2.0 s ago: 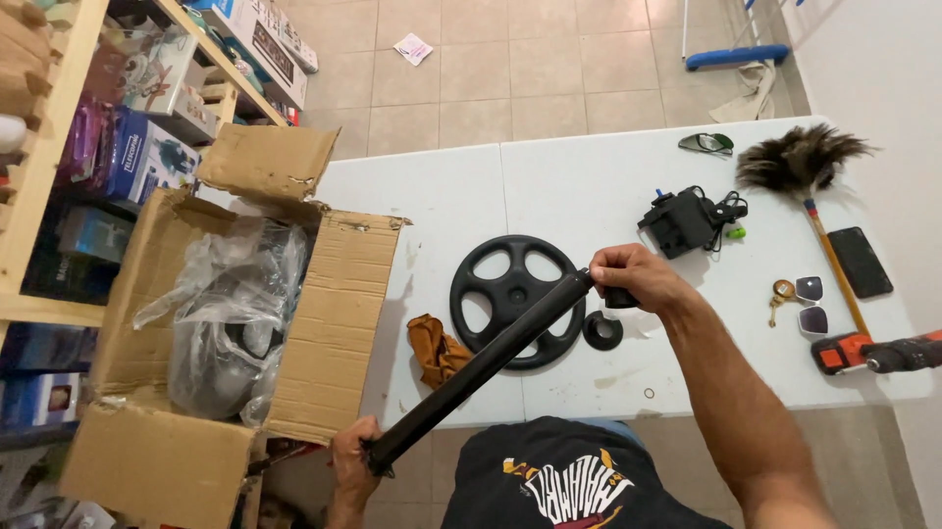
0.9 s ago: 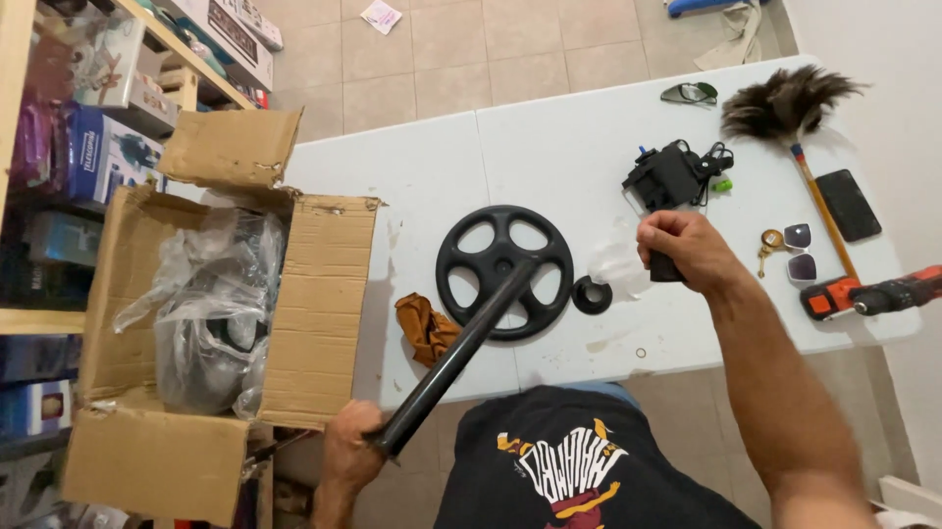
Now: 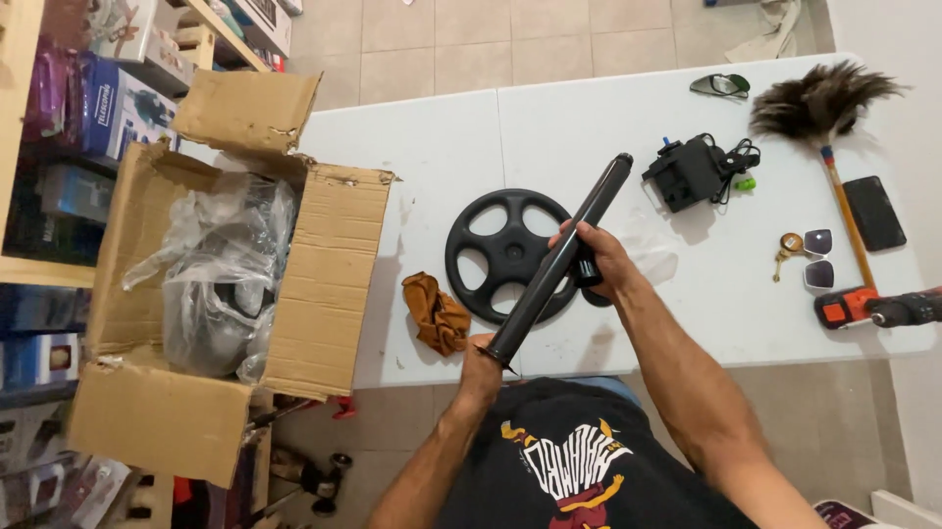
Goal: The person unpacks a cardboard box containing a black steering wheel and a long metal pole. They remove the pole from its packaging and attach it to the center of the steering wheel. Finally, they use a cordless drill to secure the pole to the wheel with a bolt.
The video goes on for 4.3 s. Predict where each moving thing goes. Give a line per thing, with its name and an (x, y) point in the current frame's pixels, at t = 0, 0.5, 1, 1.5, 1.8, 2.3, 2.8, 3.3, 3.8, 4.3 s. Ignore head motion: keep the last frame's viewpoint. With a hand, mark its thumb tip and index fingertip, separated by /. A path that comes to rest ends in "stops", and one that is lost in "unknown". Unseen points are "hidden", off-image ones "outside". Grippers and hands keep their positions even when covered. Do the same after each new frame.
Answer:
black and chrome telescopic pole: (559, 262) (562, 261) (544, 299) (523, 326) (510, 343) (495, 362) (497, 374) (511, 389) (517, 393) (569, 254)
small black plastic sleeve: (586, 272) (588, 281) (651, 227) (656, 250) (642, 272) (646, 284) (675, 287) (723, 294) (732, 303) (696, 312)
left hand: (517, 356)/(509, 366) (487, 341)/(487, 355) (461, 375)/(439, 396) (438, 388)/(409, 412) (414, 396)/(386, 420) (381, 417)/(354, 441) (330, 453)/(322, 466) (341, 447)/(305, 480) (322, 466)/(286, 482) (410, 370)/(380, 401)
right hand: (580, 224)/(563, 227) (568, 238)/(560, 229) (643, 175)/(634, 185) (626, 213)/(635, 236) (618, 230)/(622, 255) (617, 239)/(612, 264) (647, 245)/(649, 267) (692, 256)/(701, 273) (710, 258)/(714, 275) (682, 309)/(699, 308)

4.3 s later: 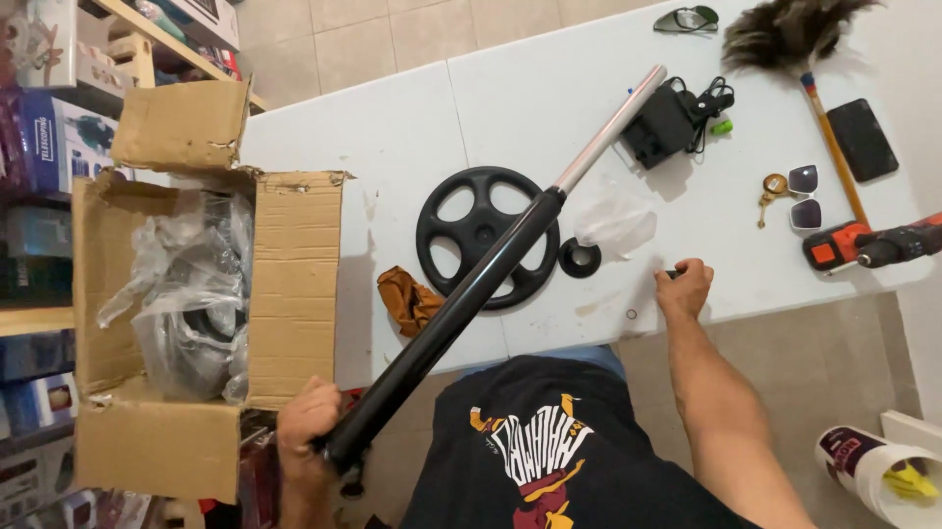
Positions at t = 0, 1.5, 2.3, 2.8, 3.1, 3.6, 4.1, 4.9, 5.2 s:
black and chrome telescopic pole: (503, 257) (467, 190) (446, 206) (454, 184) (440, 193) (463, 192) (443, 198) (421, 217) (438, 179)
small black plastic sleeve: (674, 273) hidden (661, 290) (661, 290) (661, 290) (661, 290) (661, 290) (661, 290) hidden
orange and black cordless drill: (874, 245) (874, 245) (874, 245) (874, 245) (874, 245) (875, 264) (725, 295) (549, 237) (571, 240)
left hand: (345, 406)/(320, 442) (435, 273)/(430, 282) (463, 236)/(458, 203) (483, 216)/(470, 207) (472, 220)/(459, 202) (482, 217)/(469, 206) (479, 229)/(460, 231) (462, 249)/(448, 220) (437, 276)/(445, 275)
right hand: (660, 272)/(677, 269) (464, 207)/(463, 186) (441, 224)/(451, 194) (739, 292)/(745, 294) (851, 265)/(895, 259) (841, 264)/(867, 250) (712, 304)/(704, 281) (524, 240)/(533, 245) (543, 250)/(555, 250)

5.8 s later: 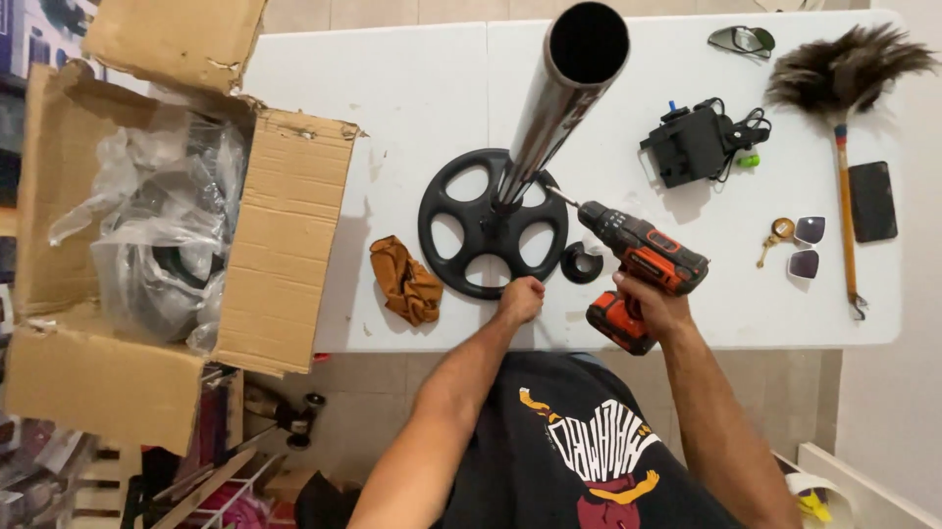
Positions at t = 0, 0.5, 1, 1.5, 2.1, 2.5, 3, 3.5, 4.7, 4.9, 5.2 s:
black and chrome telescopic pole: (520, 176) (520, 176) (520, 176) (520, 176) (520, 176) (520, 176) (520, 176) (520, 176) (520, 176) (520, 176) (520, 196)
orange and black cordless drill: (645, 269) (663, 308) (667, 315) (656, 323) (657, 326) (656, 326) (653, 324) (647, 328) (634, 341) (637, 324) (642, 306)
small silver screw: hidden hidden (564, 282) (549, 254) (550, 247) (554, 248) (552, 246) (550, 248) (546, 252) (547, 235) (544, 237)
left hand: (542, 298)/(545, 292) (552, 287)/(550, 295) (568, 279)/(564, 278) (554, 248)/(548, 247) (546, 238)/(551, 240) (550, 242)/(552, 241) (548, 242)/(551, 239) (546, 240)/(550, 240) (530, 248)/(548, 261) (509, 268)/(497, 260) (499, 247)/(495, 212)
right hand: (606, 280)/(617, 287) (632, 314)/(641, 323) (638, 323)/(646, 333) (624, 337)/(634, 343) (620, 339)/(630, 346) (618, 340)/(629, 342) (619, 337)/(627, 342) (611, 340)/(622, 345) (590, 351)/(605, 351) (599, 339)/(613, 342) (610, 322)/(624, 331)

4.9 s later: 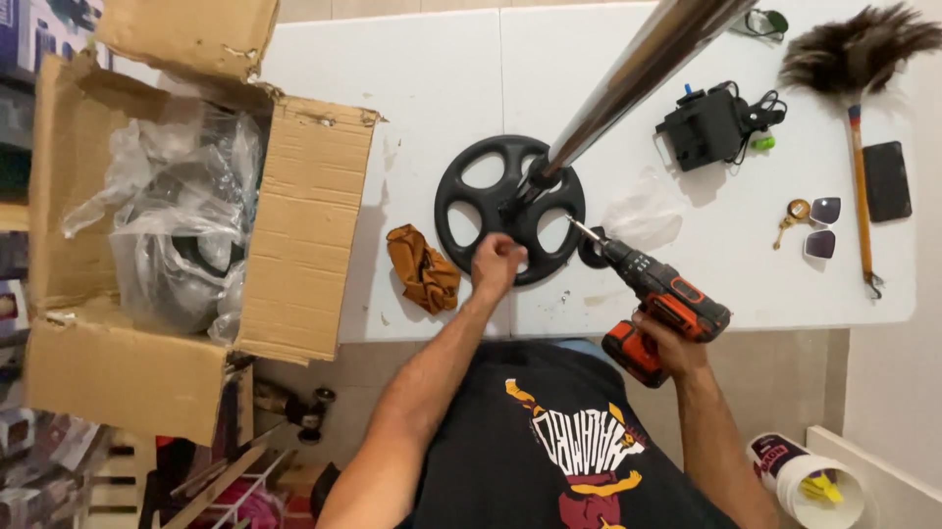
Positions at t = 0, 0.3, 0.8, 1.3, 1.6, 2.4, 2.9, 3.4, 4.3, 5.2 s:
orange and black cordless drill: (662, 303) (667, 285) (662, 262) (631, 235) (619, 224) (601, 212) (594, 208) (590, 207) (588, 206) (582, 203)
small silver screw: (568, 217) (563, 218) (558, 210) (543, 217) (539, 216) (532, 215) stops
left hand: (528, 253)/(516, 245) (518, 231)/(513, 196) (523, 222)/(518, 206) stops
right hand: (623, 320)/(637, 323) (634, 302)/(649, 311) (639, 274)/(651, 278) (612, 252)/(618, 241) (599, 249)/(606, 226) (585, 243)/(592, 217) (586, 242)/(597, 213) (582, 239)/(594, 211) (585, 236)/(596, 211) (583, 229)/(600, 207)

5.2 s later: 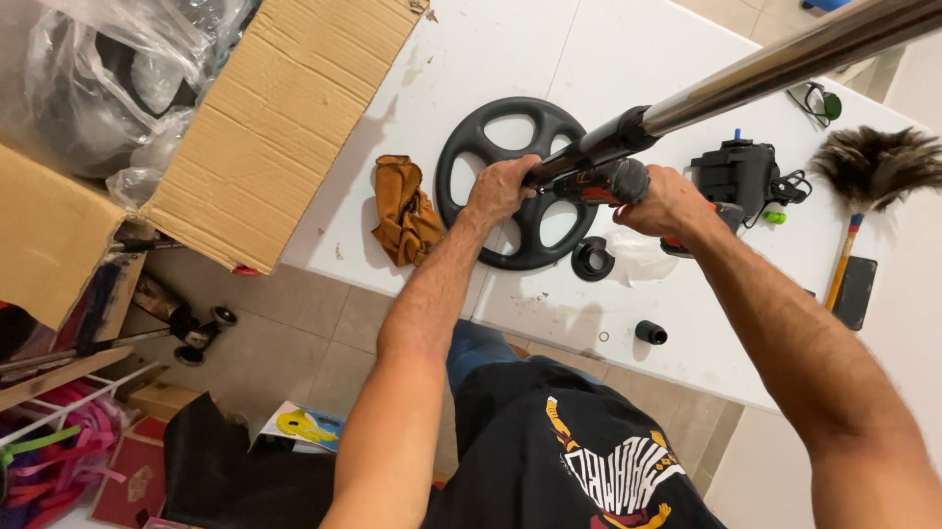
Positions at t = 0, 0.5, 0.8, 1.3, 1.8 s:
black and chrome telescopic pole: (645, 125) (637, 124) (626, 121) stops
orange and black cordless drill: (620, 190) (643, 216) (687, 313) (693, 359) (681, 355)
left hand: (534, 191)/(538, 171) (530, 194)/(532, 161) (542, 284)/(544, 277) (548, 279)/(543, 284) (557, 263)/(561, 262)
right hand: (612, 219)/(633, 203) (617, 237)/(637, 215) (664, 330)/(674, 315) (665, 371)/(674, 379) (656, 366)/(665, 373)

